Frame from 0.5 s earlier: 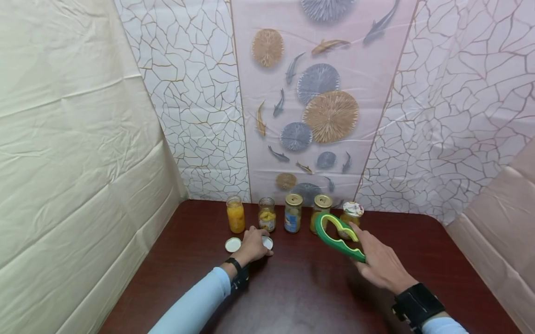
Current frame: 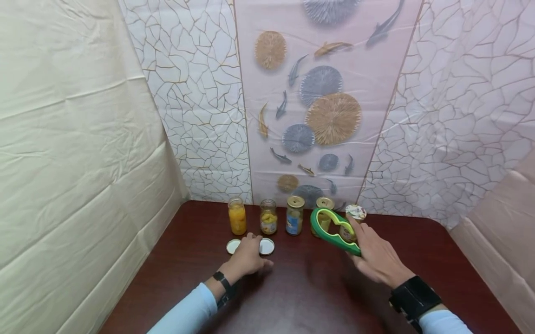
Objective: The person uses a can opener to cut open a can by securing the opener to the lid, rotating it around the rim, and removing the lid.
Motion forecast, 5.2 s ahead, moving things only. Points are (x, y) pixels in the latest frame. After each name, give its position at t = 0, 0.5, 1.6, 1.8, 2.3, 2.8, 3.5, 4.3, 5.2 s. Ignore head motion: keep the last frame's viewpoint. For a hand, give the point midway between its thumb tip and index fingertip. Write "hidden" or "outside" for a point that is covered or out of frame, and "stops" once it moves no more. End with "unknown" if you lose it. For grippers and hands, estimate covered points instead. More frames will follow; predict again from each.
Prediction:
green jar opener: (336, 231) (334, 229) (333, 231) (332, 230) (333, 225) (328, 229) (303, 233) (303, 238) (303, 245)
glass jar with blue label: (294, 218) (294, 218) (295, 215) (294, 216) (294, 230) (294, 241) (301, 253) (301, 258) (304, 267)
gold lid with white underside: (296, 201) (296, 201) (295, 202) (295, 202) (295, 216) (297, 227) (312, 235) (313, 240) (313, 245)
left hand: (273, 248) (287, 238) (303, 216) (303, 217) (305, 231) (305, 243) (315, 247) (315, 251) (313, 262)
right hand: (350, 231) (350, 230) (349, 231) (349, 231) (349, 227) (345, 229) (330, 231) (330, 239) (328, 242)

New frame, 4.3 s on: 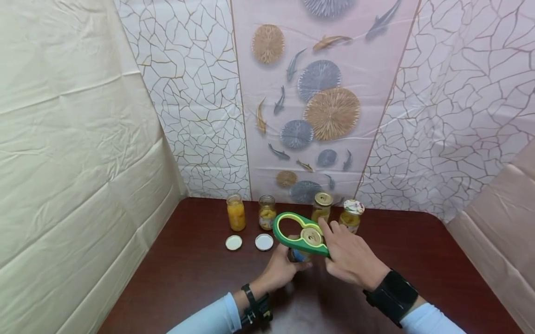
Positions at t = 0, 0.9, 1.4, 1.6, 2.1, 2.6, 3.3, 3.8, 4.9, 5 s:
green jar opener: (302, 234) (302, 241) (302, 244) (304, 242) (333, 225) (335, 224) (333, 227) (331, 230) stops
glass jar with blue label: (300, 254) (303, 263) (302, 267) (302, 265) (297, 261) (299, 247) (295, 219) (293, 212) stops
gold lid with white underside: (312, 236) (312, 241) (311, 244) (313, 242) (340, 227) (342, 224) (340, 229) (338, 232) stops
left hand: (314, 247) (312, 258) (311, 260) (310, 260) (306, 263) (309, 244) (303, 218) (299, 209) (300, 233) (301, 239)
right hand: (329, 235) (327, 238) (326, 239) (328, 237) (352, 230) (355, 228) (352, 231) (352, 236) stops

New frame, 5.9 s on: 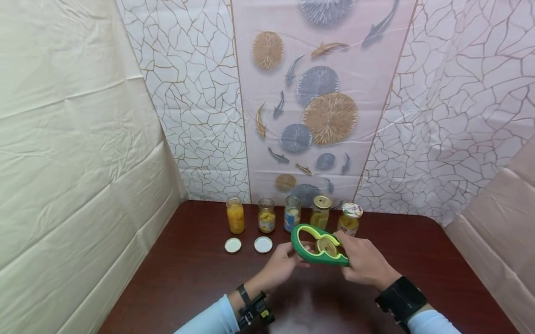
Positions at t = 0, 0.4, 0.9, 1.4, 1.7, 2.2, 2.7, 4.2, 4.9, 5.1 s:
green jar opener: (318, 245) (310, 249) (311, 251) (328, 239) (346, 236) (350, 232) (351, 231) (347, 237) (350, 241) (352, 240)
gold lid with white underside: (327, 247) (320, 251) (318, 254) (307, 252) (291, 252) (298, 256) (293, 262) (294, 248) stops
left hand: (317, 246) (323, 243) (324, 242) (313, 241) (298, 241) (309, 252) (303, 261) (302, 249) stops
right hand: (342, 251) (334, 252) (331, 252) (348, 242) (363, 243) (370, 240) (370, 239) (366, 244) stops

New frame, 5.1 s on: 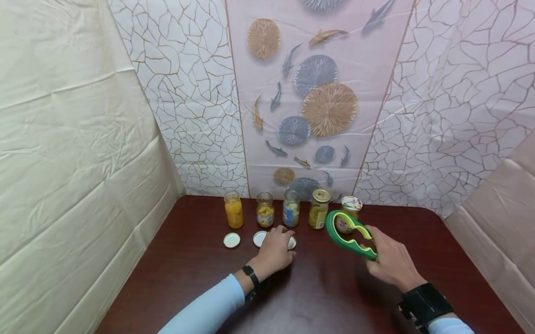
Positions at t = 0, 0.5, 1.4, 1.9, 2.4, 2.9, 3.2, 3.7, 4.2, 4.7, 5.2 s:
green jar opener: (351, 235) (351, 235) (363, 229) (362, 231) (362, 235) (359, 231) (353, 228) (343, 228) (326, 227) (320, 232) (321, 236)
glass jar with yellow label: (318, 212) (318, 212) (318, 212) (319, 210) (319, 210) (319, 214) (317, 223) (317, 240) (315, 246) (314, 251) (316, 256)
gold lid with white underside: (321, 195) (321, 195) (321, 195) (321, 196) (321, 196) (320, 200) (320, 207) (325, 222) (330, 229) (329, 235) (330, 240)
left hand: (300, 242) (289, 257) (319, 219) (321, 208) (324, 209) (324, 213) (323, 220) (327, 236) (326, 237) (326, 242) (326, 252)
right hand: (369, 240) (369, 240) (381, 237) (381, 239) (379, 243) (373, 237) (369, 232) (360, 229) (354, 229) (349, 235) (350, 239)

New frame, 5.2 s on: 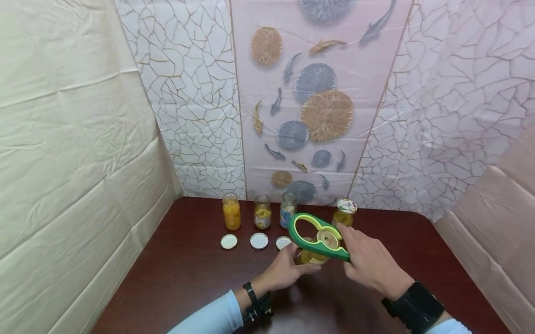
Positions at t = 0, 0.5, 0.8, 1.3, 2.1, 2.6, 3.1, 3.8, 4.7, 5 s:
green jar opener: (318, 237) (321, 243) (321, 243) (341, 234) (339, 251) (339, 252) (339, 250) (341, 245) (329, 247) (321, 252)
glass jar with yellow label: (313, 256) (316, 270) (315, 269) (307, 256) (311, 225) (315, 218) stops
gold lid with white underside: (328, 239) (329, 244) (329, 244) (349, 235) (348, 253) (348, 254) (349, 253) (348, 248) (337, 249) (329, 254)
left hand: (323, 252) (325, 262) (324, 263) (312, 257) (316, 227) (320, 218) (321, 213) (317, 225) (311, 248) (318, 246)
right hand: (346, 239) (343, 241) (343, 241) (362, 234) (362, 250) (362, 251) (362, 251) (361, 247) (351, 249) (342, 251)

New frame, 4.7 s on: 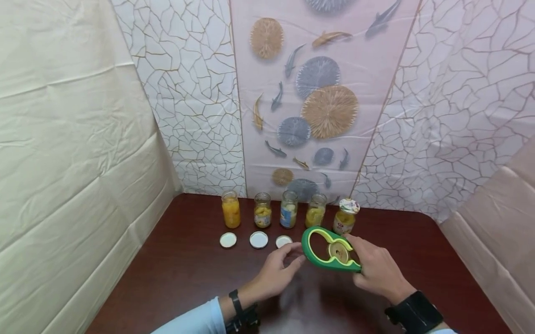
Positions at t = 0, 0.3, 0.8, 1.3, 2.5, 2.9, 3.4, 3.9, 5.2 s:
green jar opener: (330, 249) (321, 254) (314, 263) (316, 265) (352, 240) (355, 245) (360, 246) stops
gold lid with white underside: (339, 251) (330, 256) (324, 266) (326, 269) (294, 258) (306, 259) (312, 267) (315, 260) (317, 250)
left hand: (312, 249) (319, 248) (332, 257) (334, 260) (304, 252) (316, 258) (321, 269) (323, 262) (324, 249)
right hand: (353, 250) (344, 253) (335, 260) (336, 262) (372, 241) (375, 247) (378, 250) stops

